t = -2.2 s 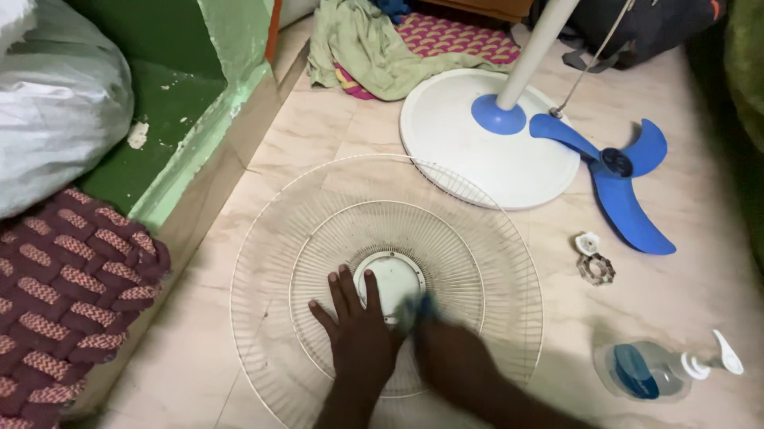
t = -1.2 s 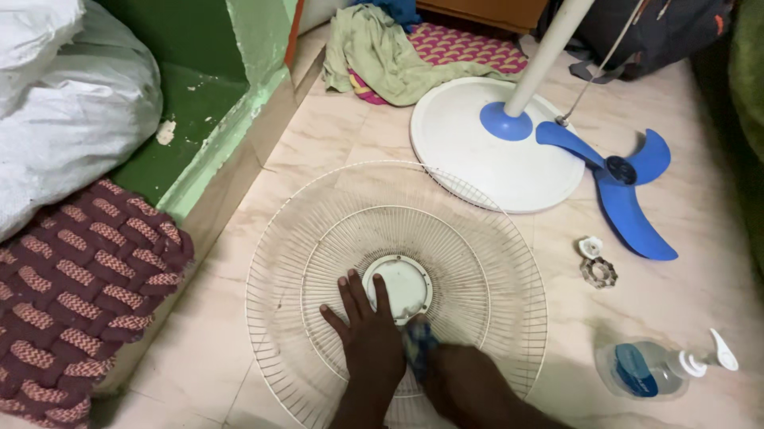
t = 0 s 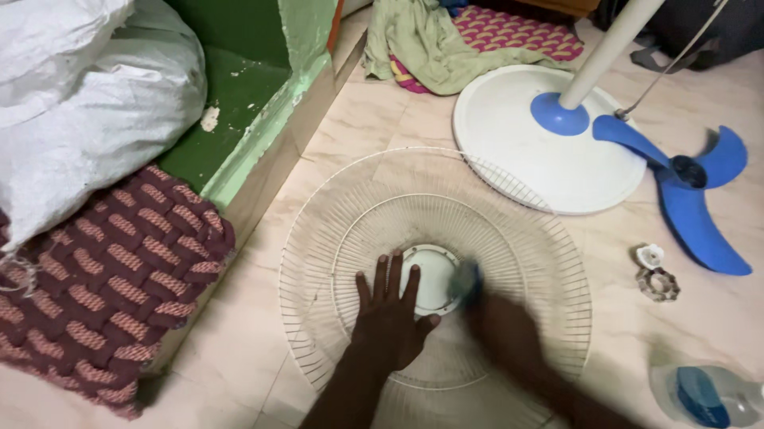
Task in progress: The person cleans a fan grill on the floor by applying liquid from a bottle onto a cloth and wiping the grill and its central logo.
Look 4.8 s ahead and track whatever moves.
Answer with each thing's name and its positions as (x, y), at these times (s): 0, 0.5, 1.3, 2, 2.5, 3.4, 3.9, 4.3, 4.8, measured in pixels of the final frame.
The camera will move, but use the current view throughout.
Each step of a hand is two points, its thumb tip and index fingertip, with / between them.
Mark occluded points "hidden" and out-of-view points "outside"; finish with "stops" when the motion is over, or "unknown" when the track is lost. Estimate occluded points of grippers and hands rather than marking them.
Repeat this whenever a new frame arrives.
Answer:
white wire fan grill: (430, 279) (427, 277) (433, 287) (432, 288) (438, 292) (454, 289) (451, 288) (461, 290) (461, 294)
blue patterned cloth: (467, 284) (460, 286) (485, 322) (482, 234) (491, 255) (328, 275) (321, 278) (348, 240) (357, 243)
left hand: (438, 317)/(411, 267) (435, 316)/(409, 266) (435, 328)/(416, 275) (437, 331)/(420, 279) (437, 337)/(425, 283) (443, 345)/(436, 289) (449, 331)/(439, 280) (452, 342)/(440, 285) (444, 327)/(444, 286)
right hand: (468, 313)/(482, 317) (467, 316)/(478, 318) (492, 328)/(494, 319) (493, 256)/(502, 247) (506, 271)/(507, 255) (360, 287)/(371, 268) (342, 293)/(341, 272) (367, 263)/(373, 253) (370, 265)/(377, 238)

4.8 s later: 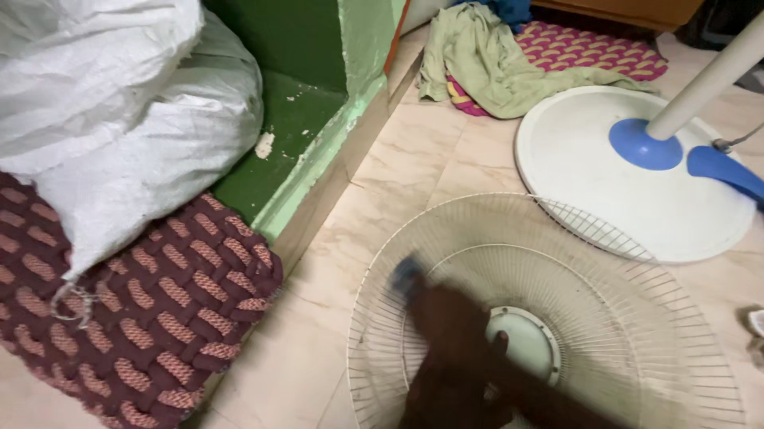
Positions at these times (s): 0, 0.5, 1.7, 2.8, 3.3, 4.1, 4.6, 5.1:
white wire fan grill: (522, 343) (530, 350) (519, 352) (516, 346) (516, 345) (488, 362) (489, 332) (493, 314)
blue patterned cloth: (406, 276) (424, 255) (536, 309) (569, 344) (554, 309) (518, 374) (506, 354) (530, 306)
left hand: (500, 379)/(503, 333) (504, 394)/(494, 332) (514, 408)/(502, 337) (515, 397)/(498, 328) (520, 403)/(497, 331) (509, 422)/(474, 324) (509, 395)/(469, 301) (498, 382)/(470, 288)
right hand: (419, 302)/(426, 272) (433, 262)/(439, 235) (537, 311)/(532, 289) (574, 359)/(582, 351) (562, 343)/(567, 327) (519, 416)/(526, 388) (517, 386)/(515, 363) (530, 346)/(534, 326)

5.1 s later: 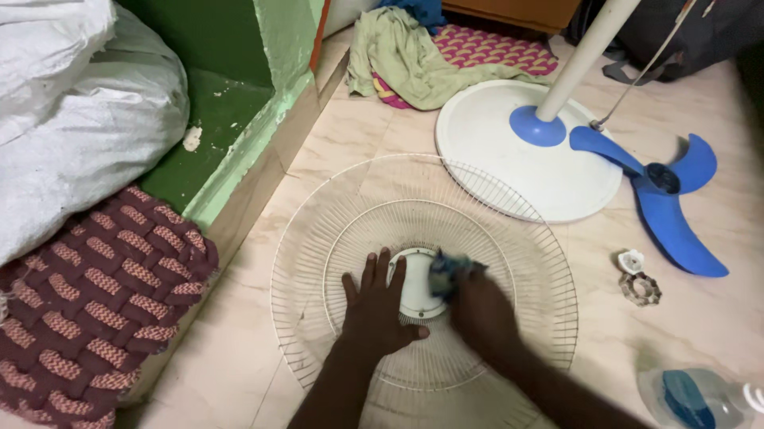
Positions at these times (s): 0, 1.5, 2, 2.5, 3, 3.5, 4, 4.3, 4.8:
white wire fan grill: (419, 282) (423, 282) (429, 283) (429, 286) (430, 284) (411, 281) (407, 279) (399, 273) (392, 275)
blue patterned cloth: (450, 273) (459, 285) (455, 302) (444, 328) (432, 324) (419, 319) (419, 315) (481, 271) (430, 301)
left hand: (426, 340)/(398, 263) (432, 337)/(397, 266) (431, 333)/(399, 265) (429, 332)/(399, 265) (425, 328)/(400, 265) (430, 330)/(398, 267) (423, 328)/(394, 266) (421, 324)/(386, 265) (401, 322)/(367, 266)
right hand: (451, 307)/(455, 290) (463, 312)/(470, 309) (463, 330)/(466, 322) (460, 349)/(467, 337) (451, 339)/(453, 333) (441, 345)/(445, 330) (426, 345)/(433, 335) (473, 302)/(484, 289) (453, 304)/(454, 300)

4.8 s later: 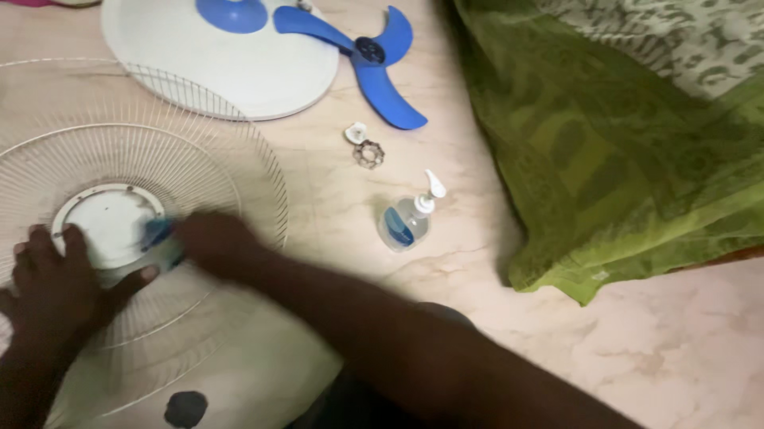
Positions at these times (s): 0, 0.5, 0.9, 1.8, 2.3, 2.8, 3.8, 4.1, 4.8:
white wire fan grill: (105, 226) (95, 235) (89, 233) (87, 242) (124, 248) (122, 236) (91, 180) outside (126, 263)
blue patterned cloth: (161, 238) (133, 301) (90, 373) (189, 191) (139, 374) (148, 393) outside outside (94, 288)
left hand: (143, 275)/(60, 230) (146, 276)/(61, 232) (148, 273)/(60, 227) (147, 269)/(53, 257) (147, 298)/(69, 243) (155, 282)/(61, 243) (134, 262)/(136, 259) outside outside
right hand: (191, 230)/(195, 225) (172, 270)/(182, 250) (132, 327)/(147, 307) (218, 199)/(215, 188) (192, 338)/(180, 331) (192, 363)/(175, 362) outside (86, 220)/(55, 147) (144, 293)/(130, 256)

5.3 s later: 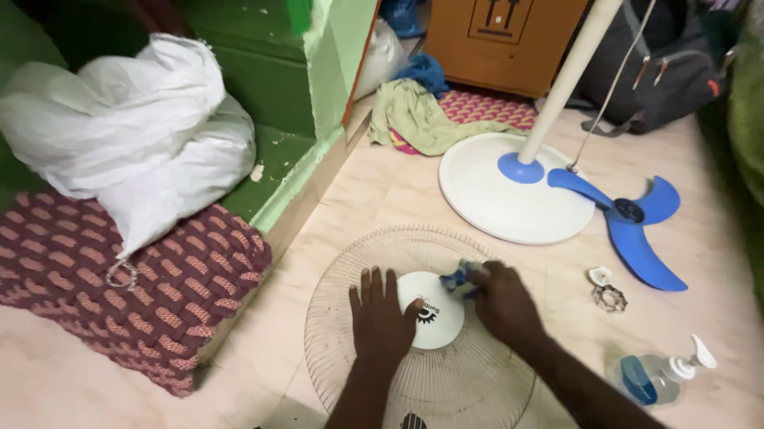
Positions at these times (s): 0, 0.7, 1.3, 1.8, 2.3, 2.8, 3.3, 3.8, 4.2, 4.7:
white wire fan grill: (425, 324) (420, 302) (419, 299) (417, 299) (420, 302) (422, 302) (420, 310) stops
blue patterned cloth: (463, 279) (433, 316) (426, 337) (438, 337) (445, 328) (427, 308) (449, 295) (455, 302) (449, 289) (448, 286)
clear pump bottle with blue label: (651, 378) (651, 378) (651, 378) (651, 378) (651, 378) (651, 378) (651, 378) (634, 356) (525, 364) (512, 357)
left hand: (419, 297)/(384, 271) (421, 283)/(392, 253) (420, 282)/(389, 253) (417, 281)/(387, 251) (417, 281)/(388, 251) (412, 280)/(389, 255) (436, 319)/(433, 278) (463, 322)/(444, 293) (442, 295)/(429, 279) (445, 290)/(438, 275)
right hand: (481, 292)/(472, 274) (453, 319)/(452, 317) (450, 348)/(441, 336) (465, 348)/(454, 335) (469, 332)/(465, 327) (445, 316)/(447, 315) (630, 297)/(677, 271) (609, 353)/(650, 292) (495, 346)/(493, 254) (481, 341)/(464, 276)

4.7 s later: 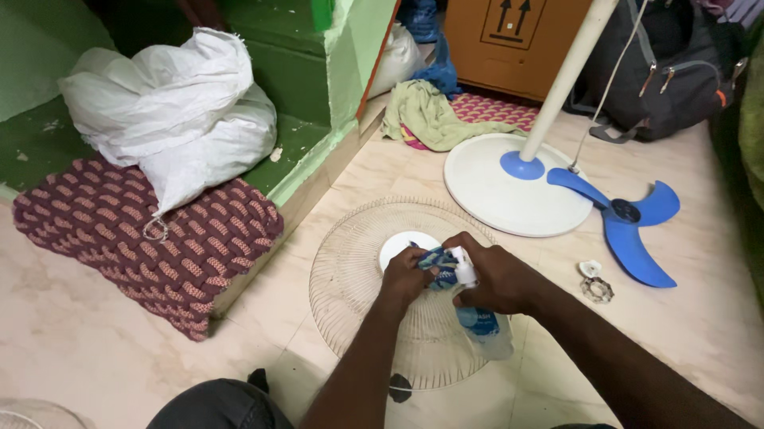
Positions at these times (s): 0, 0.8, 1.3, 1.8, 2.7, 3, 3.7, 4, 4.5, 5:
blue patterned cloth: (439, 267) (444, 268) (457, 267) (497, 283) (408, 255) (441, 217) (397, 256) (403, 255) (401, 265) (403, 275)
clear pump bottle with blue label: (481, 316) (482, 316) (593, 312) (597, 321) stops
left hand: (436, 271)/(431, 258) (440, 275)/(436, 258) (451, 273)/(447, 261) (487, 284)/(489, 279) (397, 264)/(379, 237) (389, 268)/(382, 239) (376, 262)/(376, 240) (380, 258)/(374, 235) stops
right hand: (457, 303)/(447, 248) (462, 303)/(456, 248) (579, 315)/(631, 263) (603, 312)/(656, 312) (417, 274)/(407, 257) (437, 231)/(431, 223) (409, 259)/(402, 255) (404, 281)/(399, 260) (426, 281)/(412, 265) (414, 294)/(400, 279)

